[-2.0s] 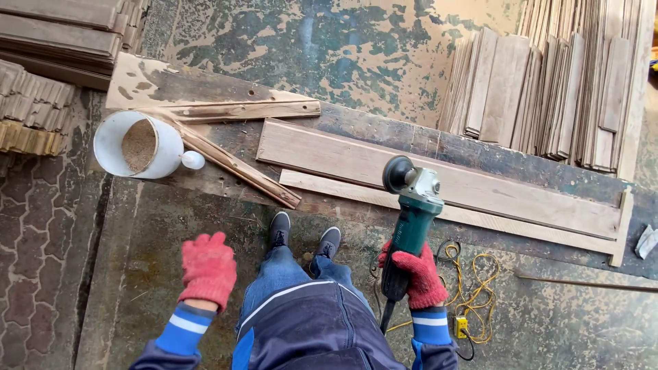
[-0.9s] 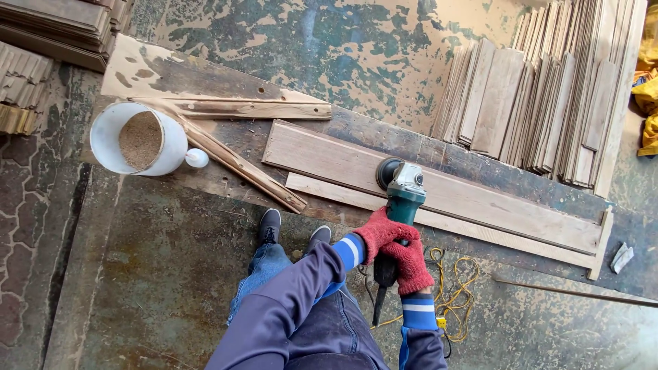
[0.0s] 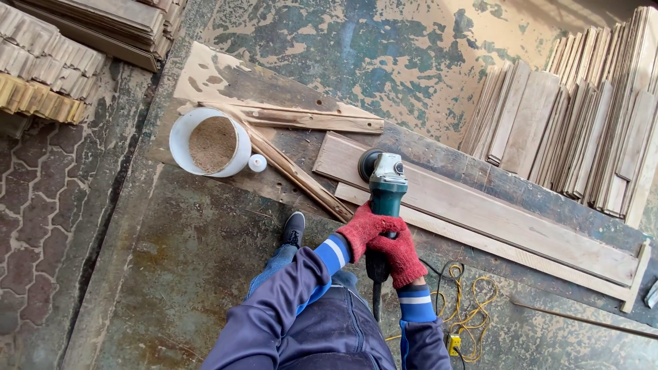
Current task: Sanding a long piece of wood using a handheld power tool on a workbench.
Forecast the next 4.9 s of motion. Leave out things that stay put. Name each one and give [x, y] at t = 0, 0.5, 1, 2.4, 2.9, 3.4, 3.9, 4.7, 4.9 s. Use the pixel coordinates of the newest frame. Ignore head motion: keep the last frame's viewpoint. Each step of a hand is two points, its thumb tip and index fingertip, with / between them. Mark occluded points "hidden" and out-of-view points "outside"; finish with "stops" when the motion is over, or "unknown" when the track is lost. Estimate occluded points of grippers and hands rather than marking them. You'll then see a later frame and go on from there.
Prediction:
teal angle grinder with sanding disc: [386, 201] [350, 188] [402, 205] [345, 191] [431, 217] [451, 220] [375, 206] [351, 201] [343, 194]
left hand: [394, 215]/[391, 211] [351, 178]/[361, 198] [400, 197]/[406, 215] [357, 203]/[349, 198] [448, 239]/[430, 223] [473, 249]/[447, 225] [405, 222]/[384, 212] [368, 209]/[362, 209] [358, 196]/[355, 202]
right hand: [364, 243]/[371, 230] [327, 229]/[342, 214] [382, 245]/[389, 234] [334, 233]/[340, 217] [415, 254]/[421, 244] [431, 256]/[438, 245] [359, 248]/[365, 233] [331, 248]/[340, 232] [328, 243]/[334, 227]

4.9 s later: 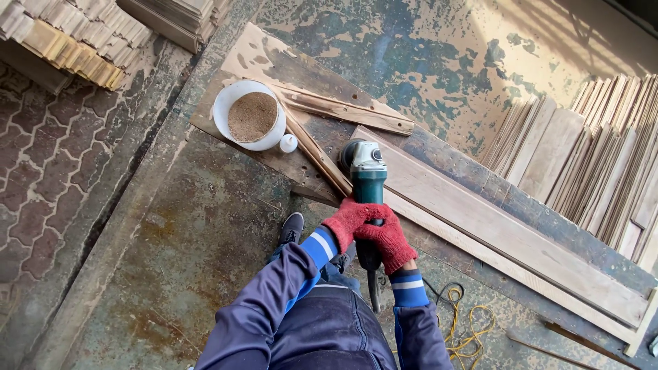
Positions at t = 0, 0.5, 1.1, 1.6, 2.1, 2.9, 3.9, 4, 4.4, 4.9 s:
teal angle grinder with sanding disc: [368, 190] [439, 234] [405, 212] [360, 174] [445, 211] [427, 206] [409, 193] [429, 206] [463, 226] [388, 184]
left hand: [381, 195]/[376, 202] [454, 264]/[440, 239] [431, 241]/[408, 222] [384, 189]/[368, 185] [458, 242]/[442, 219] [445, 240]/[428, 215] [433, 221]/[412, 199] [448, 235]/[429, 212] [476, 251]/[458, 231] [398, 188]/[393, 190]
right hand: [349, 232]/[357, 218] [409, 261]/[418, 254] [382, 248]/[389, 236] [343, 217]/[351, 202] [420, 244]/[426, 234] [402, 241]/[407, 232] [389, 231]/[391, 220] [405, 242]/[409, 231] [433, 257]/[436, 249] [375, 226]/[378, 213]

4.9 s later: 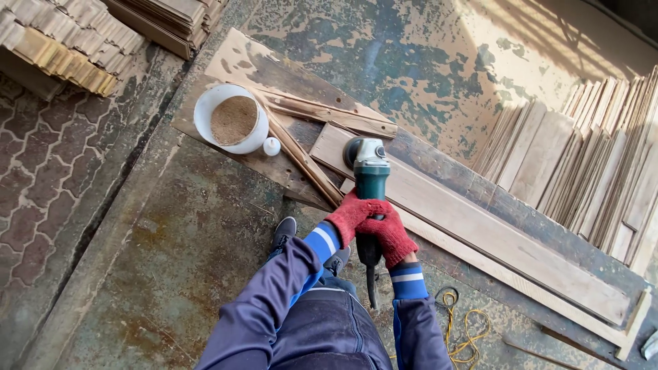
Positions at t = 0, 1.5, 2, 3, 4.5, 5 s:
teal angle grinder with sanding disc: [370, 187] [378, 209] [424, 226] [373, 185] [346, 173] [409, 207]
left hand: [382, 191]/[377, 193] [395, 223]/[386, 215] [440, 258]/[424, 232] [396, 209]/[382, 193] [360, 177]/[347, 182] [424, 235]/[411, 214]
right hand: [356, 228]/[360, 216] [352, 249]/[359, 237] [397, 261]/[400, 251] [349, 226]/[354, 216] [329, 215]/[332, 202] [381, 243]/[385, 233]

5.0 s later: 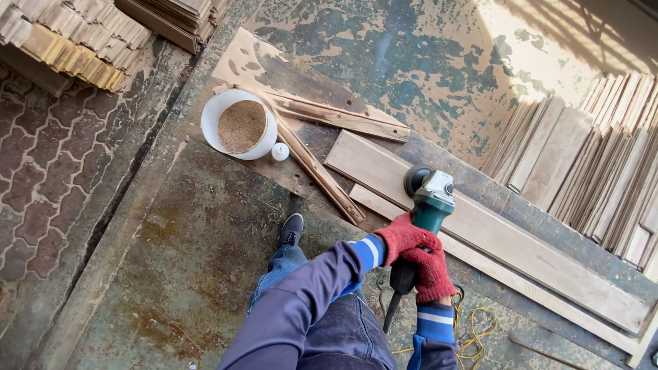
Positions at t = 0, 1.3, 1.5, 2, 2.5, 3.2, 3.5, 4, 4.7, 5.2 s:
teal angle grinder with sanding disc: [427, 217] [386, 194] [368, 186] [419, 224] [422, 241] [329, 208] [349, 216] [350, 201] [365, 202] [410, 232]
left hand: [442, 247]/[427, 222] [406, 212]/[392, 203] [387, 199]/[374, 191] [435, 246]/[424, 228] [431, 243]/[423, 246] [350, 231]/[340, 216] [360, 217]/[357, 227] [360, 214]/[362, 207] [380, 226]/[373, 211] [418, 262]/[413, 242]
right hand: [398, 255]/[402, 244] [364, 235]/[367, 223] [350, 230]/[353, 216] [391, 261]/[396, 248] [390, 275]/[397, 264] [299, 254]/[309, 237] [314, 258]/[323, 245] [322, 246]/[327, 232] [332, 243]/[340, 231] [378, 266]/[386, 255]

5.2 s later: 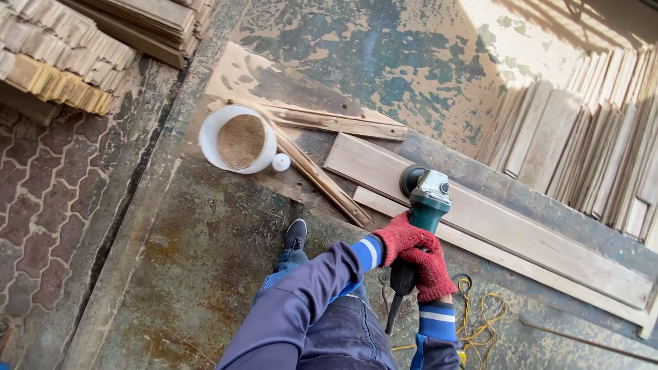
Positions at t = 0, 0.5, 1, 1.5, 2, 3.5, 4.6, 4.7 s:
teal angle grinder with sanding disc: [424, 217] [429, 216] [406, 186] [490, 225] [469, 212] [430, 197] [405, 187] [408, 187]
left hand: [436, 244]/[427, 226] [429, 212]/[427, 223] [416, 201]/[394, 188] [484, 228]/[479, 230] [477, 213]/[462, 217] [443, 212]/[418, 202] [415, 204]/[393, 194] [417, 204]/[395, 193]
right hand: [399, 255]/[404, 242] [406, 252]/[411, 239] [406, 225]/[408, 208] [473, 256]/[477, 246] [456, 249]/[458, 237] [430, 237]/[431, 224] [410, 225]/[412, 213] [414, 224]/[416, 212]

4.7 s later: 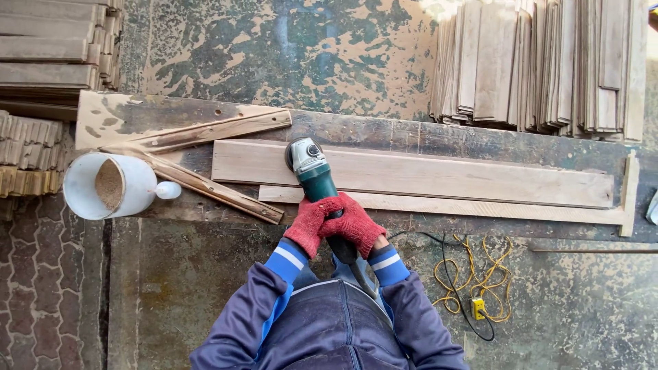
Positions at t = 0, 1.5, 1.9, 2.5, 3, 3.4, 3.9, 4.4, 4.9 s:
teal angle grinder with sanding disc: [320, 187] [320, 200] [338, 203] [387, 214] [322, 203] [387, 212] [314, 201] [412, 201] [466, 211]
left hand: [340, 200]/[324, 191] [344, 210]/[327, 199] [358, 216]/[342, 201] [402, 236]/[395, 220] [352, 218]/[330, 206] [399, 227]/[393, 217] [338, 218]/[327, 208] [428, 211]/[410, 206] [479, 223]/[465, 217]
right hand: [317, 230]/[321, 215] [312, 247]/[315, 230] [324, 253]/[330, 236] [373, 262]/[377, 246] [314, 255]/[319, 237] [373, 257]/[377, 243] [321, 251]/[323, 230] [404, 244]/[407, 230] [455, 253]/[456, 240]

